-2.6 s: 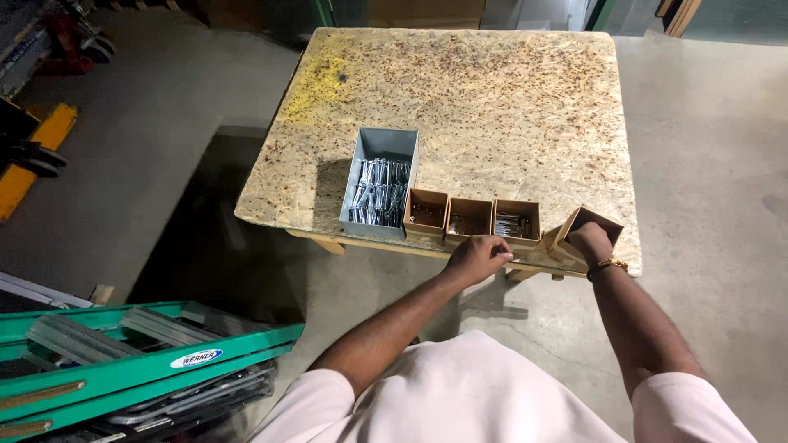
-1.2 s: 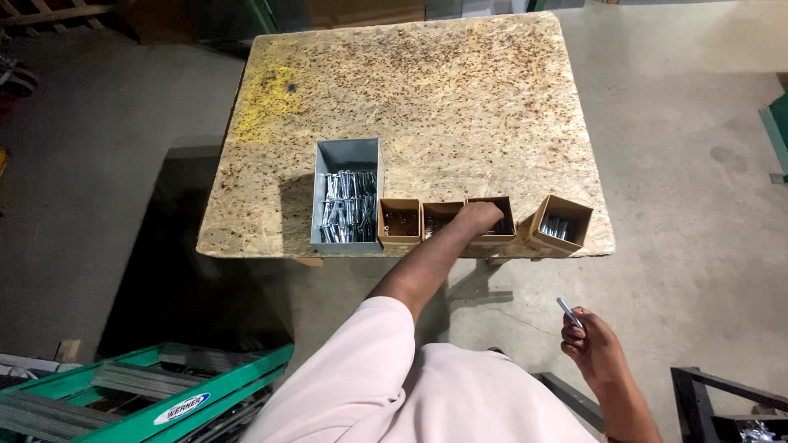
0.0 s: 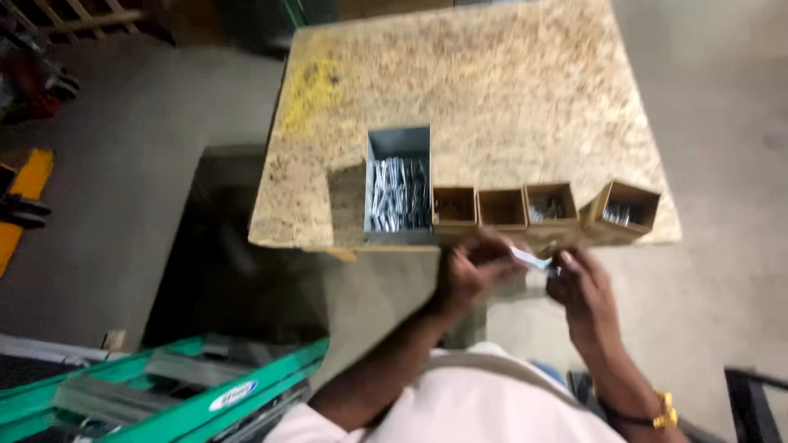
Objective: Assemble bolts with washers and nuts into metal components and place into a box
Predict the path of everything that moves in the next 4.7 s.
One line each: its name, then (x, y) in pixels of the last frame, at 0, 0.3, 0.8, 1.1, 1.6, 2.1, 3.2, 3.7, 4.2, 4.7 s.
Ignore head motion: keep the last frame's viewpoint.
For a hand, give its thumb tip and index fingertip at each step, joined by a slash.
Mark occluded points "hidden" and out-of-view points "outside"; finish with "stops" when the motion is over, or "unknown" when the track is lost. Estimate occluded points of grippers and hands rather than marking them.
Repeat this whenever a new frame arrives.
silver metal bolt: (549, 267) (569, 273) (636, 309) (653, 324) (649, 323) (647, 318) (614, 312) (621, 308) (607, 287) (622, 293)
silver metal sleeve: (528, 258) (566, 272) (638, 310) (654, 325) (651, 324) (649, 319) (615, 314) (622, 311) (609, 292) hidden
small metal washer: hidden hidden hidden hidden hidden hidden (617, 306) (618, 287) (603, 280) (620, 290)
left hand: (529, 260)/(517, 246) (577, 298)/(570, 261) (488, 208)/(497, 212) (495, 215)/(497, 215) (490, 225)/(493, 218) (538, 228)/(546, 225) (605, 309)/(616, 308) (612, 299)/(621, 292) (614, 306)/(612, 288) (473, 208)/(477, 212)
right hand: (564, 256)/(549, 254) (574, 269)/(573, 278) (645, 306)/(622, 300) (664, 325)/(636, 315) (656, 325)/(633, 314) (654, 318)/(628, 306) (623, 314)/(612, 306) (632, 299)/(610, 284) (613, 279)/(593, 273) (624, 294)/(612, 283)

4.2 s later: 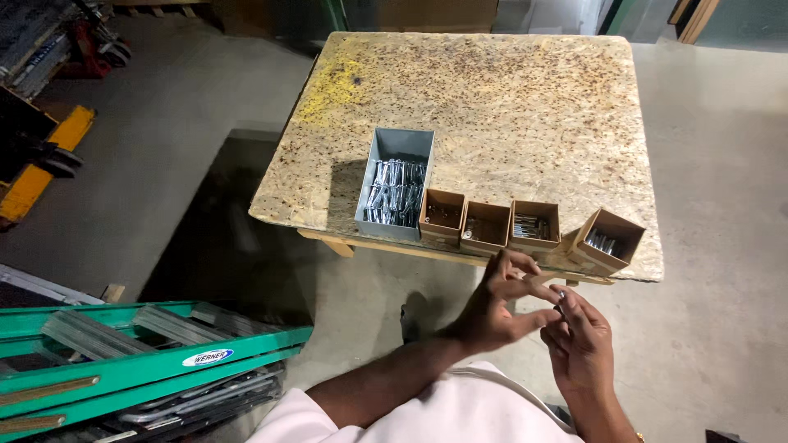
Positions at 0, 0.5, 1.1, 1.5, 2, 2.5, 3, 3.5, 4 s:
silver metal bolt: (561, 304) (576, 312) (600, 331) (590, 334) (593, 331) (583, 317) (538, 324) (544, 335) (535, 337)
small metal washer: (559, 297) (574, 310) (599, 328) (589, 331) (592, 328) (582, 316) (537, 324) hidden hidden
small hex nut: hidden hidden hidden hidden hidden hidden (532, 321) (542, 334) (536, 338)
left hand: (556, 316)/(556, 299) (463, 220)/(467, 224) (443, 216)/(449, 219) (445, 224)/(447, 220) (445, 227)/(445, 225) (469, 225)/(470, 215) (528, 322)/(534, 318) (544, 342)/(540, 333) (532, 341)/(539, 332)
right hand: (566, 296)/(552, 289) (576, 313)/(569, 302) (605, 330)/(595, 319) (593, 333)/(583, 323) (596, 330)/(586, 319) (585, 317)/(577, 306) (534, 323)/(528, 313) (545, 338)/(535, 328) (538, 338)/(526, 334)

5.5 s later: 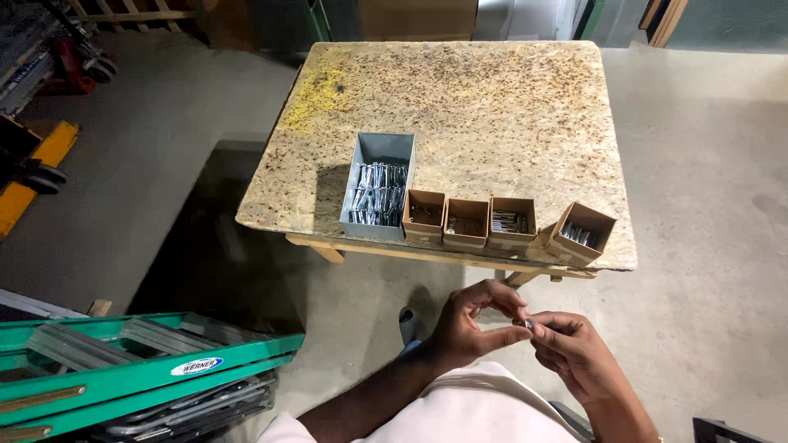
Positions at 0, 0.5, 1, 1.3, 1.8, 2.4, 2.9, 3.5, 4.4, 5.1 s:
silver metal bolt: (528, 325) (525, 325) (516, 324) (508, 322) (510, 325) (514, 321) (509, 316) (509, 309) (478, 300) (376, 195)
silver metal sleeve: hidden hidden hidden hidden hidden (515, 322) (510, 315) (508, 309) (478, 300) hidden
small metal washer: hidden (524, 325) hidden hidden hidden hidden (500, 311) (487, 298) (463, 292) hidden
small hex nut: (527, 324) (522, 323) (513, 322) (507, 321) (508, 323) (504, 311) (498, 310) (485, 296) (461, 291) hidden
left hand: (529, 336)/(522, 307) (516, 334)/(518, 305) (515, 334)/(503, 310) (507, 338)/(491, 310) (503, 329)/(492, 308) (505, 320)/(490, 292) (500, 318)/(497, 306) (484, 303)/(481, 295) (470, 305)/(461, 288) (391, 201)/(398, 198)
right hand: (532, 328)/(519, 321) (529, 325)/(517, 325) (520, 323)/(507, 329) (513, 323)/(507, 332) (516, 318)/(502, 323) (518, 313)/(526, 329) (518, 318)/(521, 332) (512, 316)/(502, 320) (495, 302)/(490, 329) (497, 288)/(485, 299)

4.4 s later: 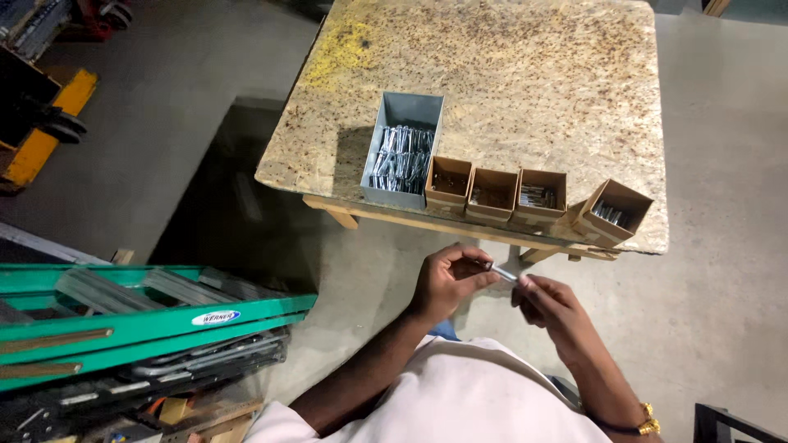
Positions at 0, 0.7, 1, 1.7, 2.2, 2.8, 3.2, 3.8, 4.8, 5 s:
silver metal bolt: (505, 274) (399, 162) hidden hidden hidden hidden hidden hidden hidden hidden
silver metal bolt: hidden hidden hidden hidden hidden hidden (637, 199) (623, 316) (596, 245) (575, 232)
left hand: (497, 280)/(489, 262) (414, 169)/(421, 166) (422, 187)/(428, 180) (469, 239)/(471, 234) (477, 265)/(479, 262) (495, 257)/(496, 253) (509, 240)/(511, 235) (548, 204)/(552, 207) (568, 188)/(562, 172) (556, 198)/(550, 180)
right hand: (522, 278)/(515, 305) (526, 264)/(512, 275) (547, 270)/(532, 276) (617, 219)/(614, 222) (602, 206)/(606, 214) (607, 206)/(610, 214) (631, 203)/(629, 200) (629, 307)/(609, 294) (599, 246)/(592, 236) (580, 234)/(575, 225)

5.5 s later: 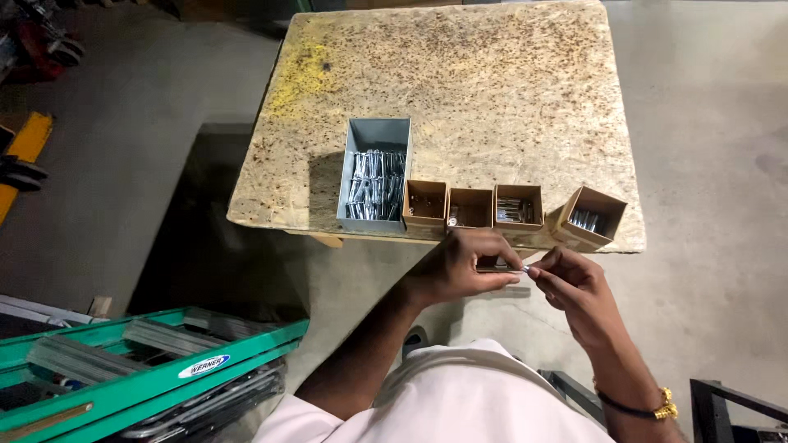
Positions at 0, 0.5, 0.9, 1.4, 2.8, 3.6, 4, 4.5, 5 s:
silver metal bolt: (523, 269) (519, 277) (566, 296) (586, 306) (581, 296) (521, 257) (518, 263) (526, 280) (541, 289)
silver metal sleeve: (501, 268) (518, 276) (567, 297) (588, 307) (582, 297) hidden hidden hidden hidden
left hand: (517, 280)/(520, 271) (550, 307)/(565, 252) (474, 212)/(476, 208) (469, 209)/(474, 212) (465, 220)/(469, 219) (523, 258)/(515, 250) (507, 265)/(509, 253) (432, 208)/(439, 203) (434, 205)/(435, 204)
right hand: (533, 271)/(535, 272) (524, 273)/(523, 269) (563, 280)/(554, 280) (582, 296)/(581, 302) (577, 281)/(578, 294) (524, 250)/(513, 248) (516, 251)/(512, 255) (515, 273)/(517, 279) (537, 284)/(537, 288)

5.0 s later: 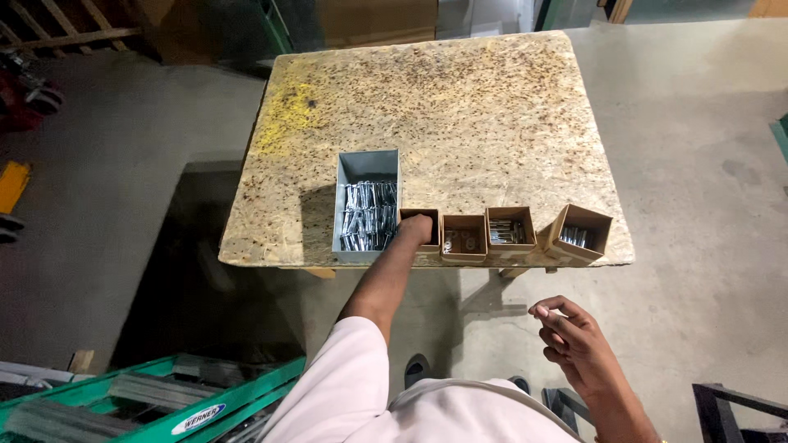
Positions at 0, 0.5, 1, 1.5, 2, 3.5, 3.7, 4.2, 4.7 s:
silver metal bolt: (542, 316) (538, 315) (544, 318) (504, 322) (482, 333) (516, 331) (513, 329) (516, 330) (524, 327)
small hex nut: hidden hidden hidden (489, 318) (474, 338) (501, 317) (497, 320) (501, 322) (512, 313)
left hand: (426, 235)/(427, 234) (424, 239)/(430, 236) (421, 234)/(427, 234) (493, 336)/(483, 316) (485, 349)/(481, 332) (503, 322)/(484, 291) (498, 327)/(484, 287) (496, 328)/(485, 290) (517, 323)/(492, 287)
right hand: (538, 311)/(538, 316) (533, 310)/(533, 316) (538, 311)/(537, 318) (507, 324)/(507, 328) (482, 330)/(492, 339) (513, 325)/(514, 316) (514, 326)/(517, 319) (517, 328)/(521, 317) (523, 323)/(528, 313)

